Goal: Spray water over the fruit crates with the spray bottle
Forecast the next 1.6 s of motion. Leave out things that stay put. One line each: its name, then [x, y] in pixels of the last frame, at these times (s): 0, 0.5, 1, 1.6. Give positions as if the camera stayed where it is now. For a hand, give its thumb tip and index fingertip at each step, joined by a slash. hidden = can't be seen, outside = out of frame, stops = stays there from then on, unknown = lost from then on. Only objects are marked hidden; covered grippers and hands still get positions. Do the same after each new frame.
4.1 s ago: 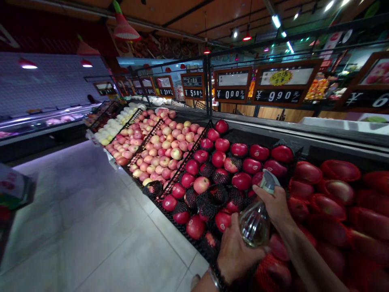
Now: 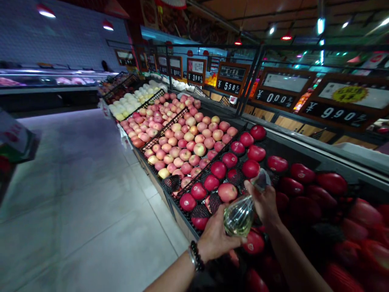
clear spray bottle: [243, 213] [231, 267] [282, 288] [272, 238]
right hand: [246, 182]/[251, 189] [233, 227]/[236, 229] [288, 250]/[291, 246] [274, 202]/[277, 210]

